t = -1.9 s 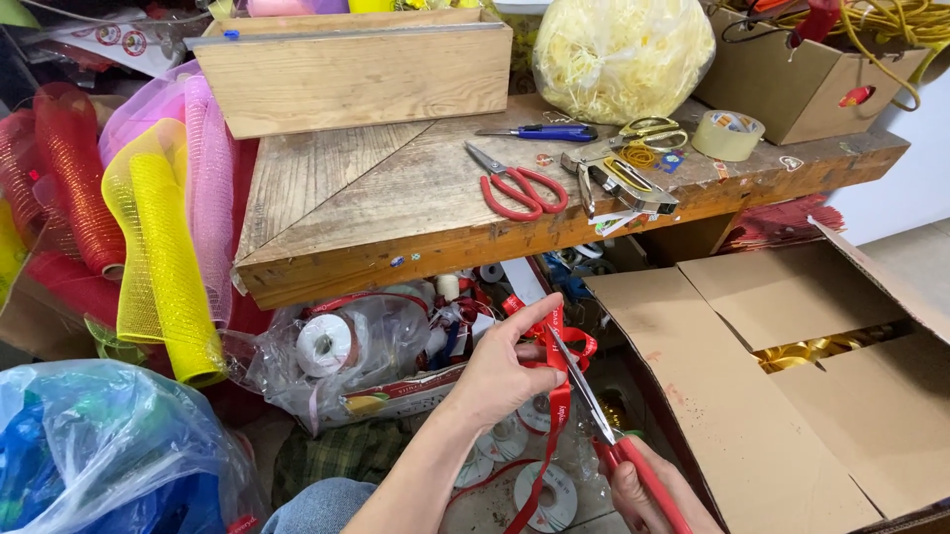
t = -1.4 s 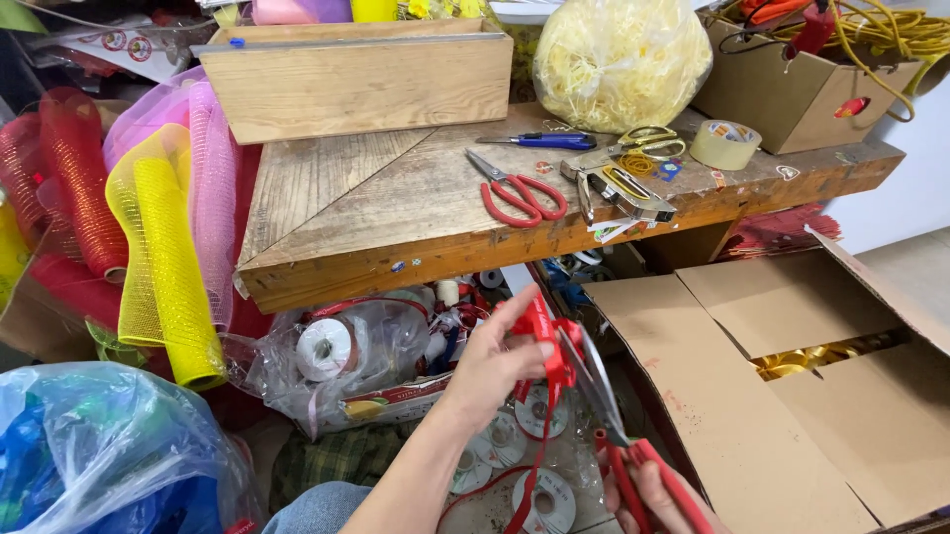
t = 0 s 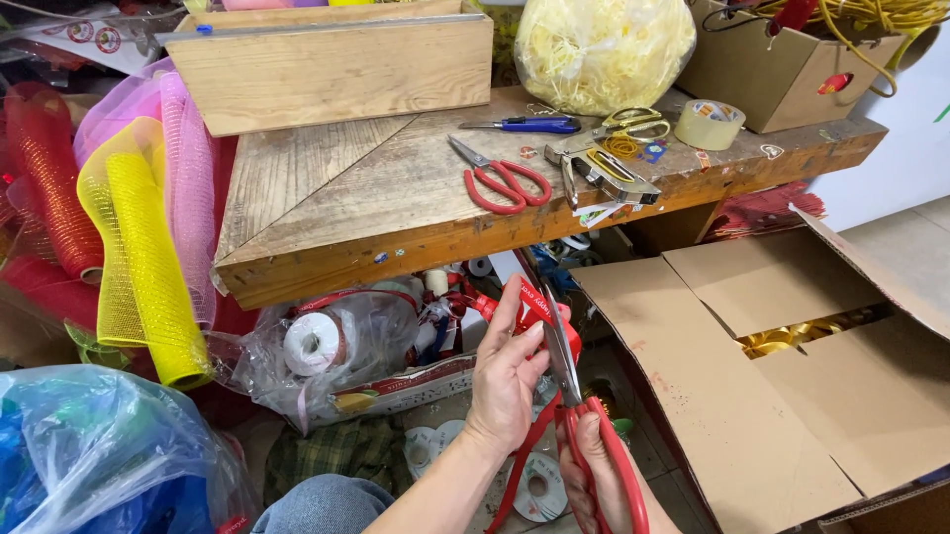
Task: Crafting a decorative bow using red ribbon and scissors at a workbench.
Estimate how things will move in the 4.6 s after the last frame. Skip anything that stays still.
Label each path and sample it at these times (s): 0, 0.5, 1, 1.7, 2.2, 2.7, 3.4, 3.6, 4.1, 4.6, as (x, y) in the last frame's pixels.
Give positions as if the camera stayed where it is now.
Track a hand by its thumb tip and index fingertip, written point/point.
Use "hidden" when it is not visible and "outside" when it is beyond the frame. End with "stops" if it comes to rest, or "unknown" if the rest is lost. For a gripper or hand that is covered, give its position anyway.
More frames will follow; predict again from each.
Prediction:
large red-handled scissors: (574, 403) (570, 405) (645, 431) (642, 439) (631, 435) (629, 440) outside outside stops
small red ribbon bow: (528, 313) (515, 309) (489, 303) (533, 322) (573, 357) (573, 353) (520, 325) (523, 345) (683, 479) outside
long red printed ribbon: (531, 438) (545, 442) (513, 424) (563, 407) (572, 426) (572, 430) (493, 422) (494, 429) (621, 499) (571, 419)
left hand: (534, 330)/(516, 277) (532, 327)/(514, 276) (529, 350)/(509, 272) (564, 390)/(562, 297) (575, 404)/(573, 307) (576, 400)/(573, 309) (512, 339)/(495, 279) (510, 343)/(498, 282) (622, 499)/(675, 432) (566, 398)/(583, 353)
right hand: (587, 405)/(550, 446) (578, 407)/(555, 449) (682, 454)/(653, 438) (676, 461)/(639, 448) (661, 456)/(635, 440) (658, 446)/(630, 448) outside (540, 485)/(565, 493) (637, 446)/(626, 425) (902, 421)/(923, 407)

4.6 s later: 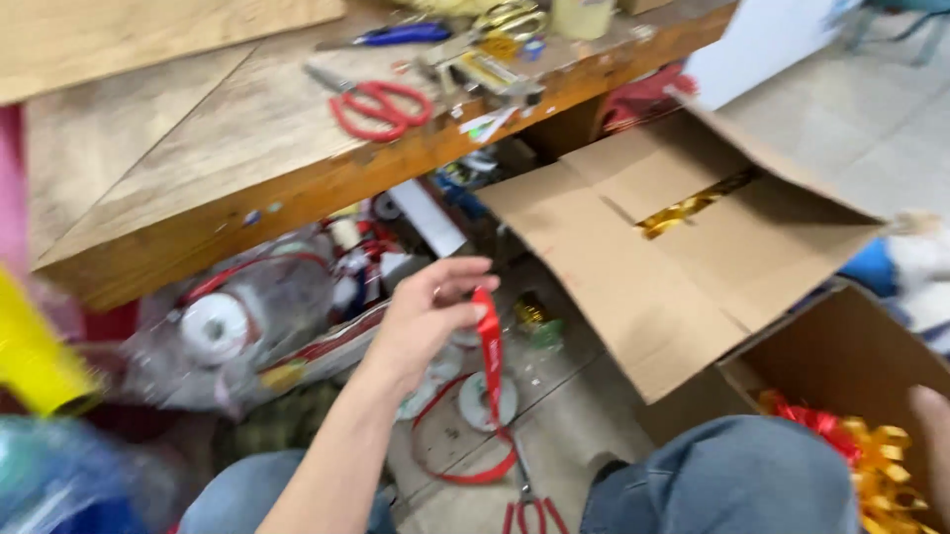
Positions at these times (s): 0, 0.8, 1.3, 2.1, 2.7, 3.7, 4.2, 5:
long red printed ribbon: (490, 334) (478, 311) (498, 309) (526, 304) (478, 284) (465, 273) (473, 277) (483, 280)
left hand: (481, 315)/(491, 268) (405, 257)/(372, 232) (501, 306)/(508, 300) (513, 324)/(516, 303) (476, 295)/(476, 298) (467, 282)/(464, 283) (477, 279)/(471, 283) (485, 282)/(482, 288)
right hand: (767, 262)/(782, 246) (485, 313)/(484, 321) (548, 267)/(543, 251) (543, 268)/(535, 271) (716, 225)/(715, 220) (680, 272)/(680, 272) (535, 288)/(531, 285) (519, 293)/(515, 289)

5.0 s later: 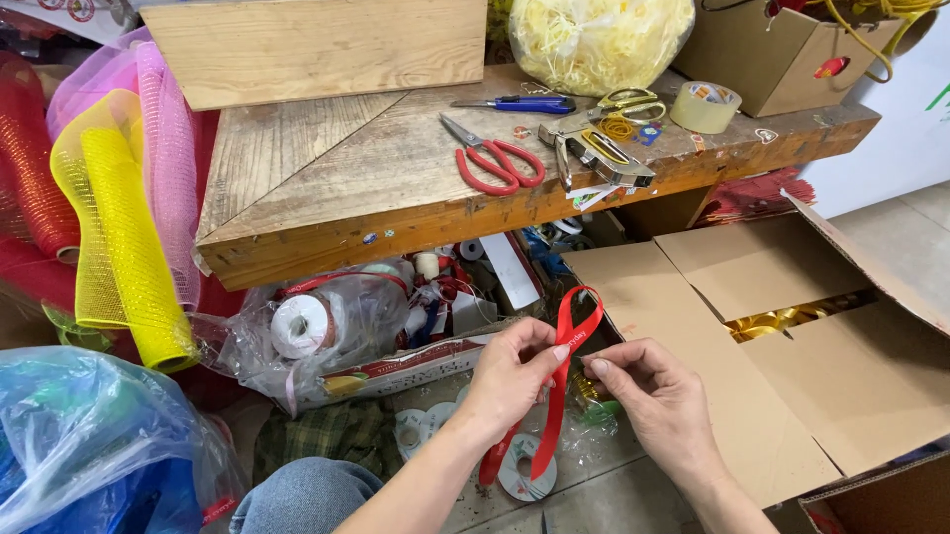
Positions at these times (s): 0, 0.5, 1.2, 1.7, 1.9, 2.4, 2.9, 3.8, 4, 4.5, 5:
long red printed ribbon: (564, 344) (564, 347) (565, 339) (567, 347) (572, 348) (588, 359) (643, 342) (656, 368) (637, 370) (626, 371) (621, 371)
thin metal wire: (585, 359) (576, 366) (580, 356) hidden hidden hidden hidden (629, 361) (614, 367) (607, 367) hidden
left hand: (565, 347)/(562, 352) (560, 349)/(560, 350) (560, 343)/(569, 333) (565, 348)/(564, 320) (567, 352)/(563, 321) (581, 365)/(567, 323) (598, 386)/(593, 358) (585, 360)/(613, 352) (597, 386)/(606, 352) (588, 383)/(601, 343) (595, 381)/(603, 335)
right hand: (598, 367)/(593, 361) (580, 377)/(581, 376) (593, 365)/(588, 360) (601, 362)/(602, 357) (597, 365)/(597, 359) (592, 368)/(576, 348) (653, 334)/(652, 329) (664, 370)/(657, 356) (641, 373)/(630, 364) (627, 370)/(619, 362) (626, 366)/(621, 358)

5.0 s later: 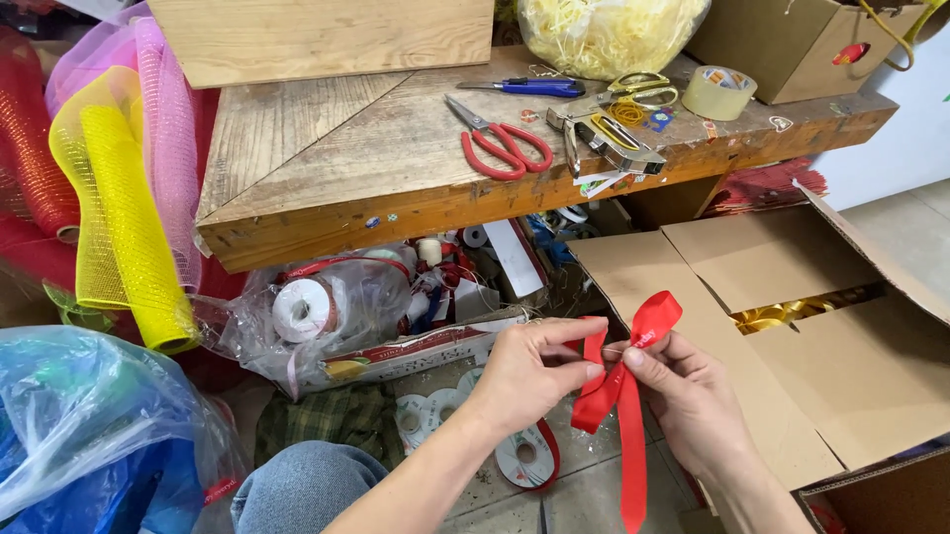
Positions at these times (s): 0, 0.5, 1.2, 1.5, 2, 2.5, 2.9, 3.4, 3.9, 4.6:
long red printed ribbon: (625, 360) (607, 360) (687, 412) (731, 423) (658, 377) (628, 362) (626, 356) (625, 351) (621, 350) (606, 353)
left hand: (598, 370)/(607, 324) (601, 376)/(620, 330) (608, 349)/(646, 386) (599, 406)/(614, 420) (527, 337)/(533, 331) (574, 345)/(597, 326) (588, 364)/(603, 326) (597, 370)/(606, 324) (594, 369)/(603, 324) (580, 367)/(607, 323)
right hand: (629, 356)/(624, 347) (611, 360)/(597, 336) (686, 442)/(675, 435) (735, 450)/(726, 439) (656, 394)/(675, 412) (624, 374)/(622, 366) (628, 359)/(610, 348) (631, 351)/(620, 342) (622, 352)/(609, 345) (604, 361)/(596, 352)

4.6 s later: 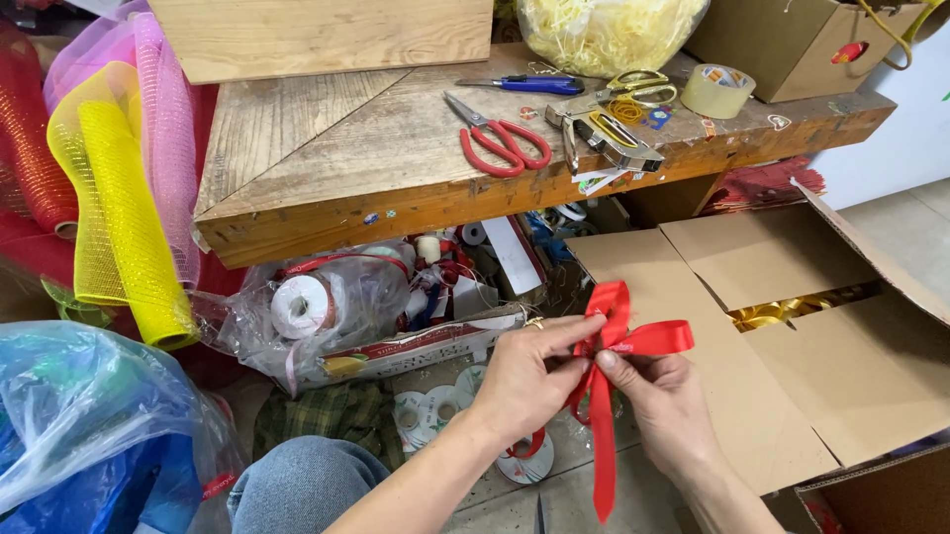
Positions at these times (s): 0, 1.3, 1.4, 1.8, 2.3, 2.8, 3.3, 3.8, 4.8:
long red printed ribbon: (604, 350) (700, 360) (688, 359) (636, 361) (615, 363) (615, 360) (623, 359) (721, 426) (649, 363)
thin metal wire: hidden (670, 351) (660, 352) (614, 354) hidden hidden hidden hidden hidden
left hand: (578, 364)/(605, 321) (589, 348)/(616, 335) (590, 344)/(615, 340) (587, 367)/(603, 337) (589, 372)/(607, 337) (601, 372)/(613, 334) (579, 390)/(608, 321) (611, 409)/(626, 422) (578, 357)/(595, 340)
right hand: (602, 358)/(595, 349) (706, 352)/(696, 350) (690, 359)/(684, 352) (639, 359)/(629, 355) (615, 360)/(610, 354) (614, 361)/(608, 355) (622, 363)/(611, 354) (723, 448)/(711, 438) (644, 369)/(638, 366)

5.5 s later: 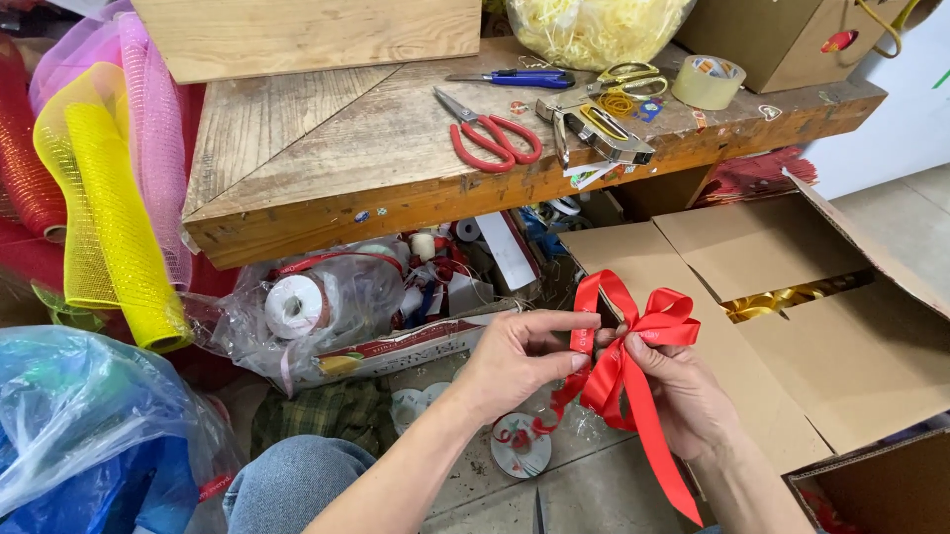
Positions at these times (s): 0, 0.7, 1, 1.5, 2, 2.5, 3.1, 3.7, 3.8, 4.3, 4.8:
long red printed ribbon: (626, 343) (623, 342) (620, 343) (614, 346) (606, 354) (729, 328) (644, 362) (629, 354) (628, 354) (621, 354) (604, 358)
left hand: (584, 361)/(601, 323) (576, 361)/(600, 322) (580, 360)/(602, 318) (574, 359)/(598, 316) (586, 383)/(602, 297) (587, 419)/(598, 418) (582, 359)/(586, 344) (580, 371)/(598, 334) (579, 373)/(599, 335) (586, 372)/(603, 324) (585, 383)/(611, 328)
right hand: (630, 337)/(611, 333) (624, 343)/(611, 338) (626, 343)/(612, 335) (614, 346)/(610, 337) (596, 358)/(593, 353) (731, 314)/(723, 307) (643, 365)/(630, 357) (631, 357)/(623, 348) (631, 356)/(628, 348) (621, 354)/(611, 344) (600, 355)/(592, 326)

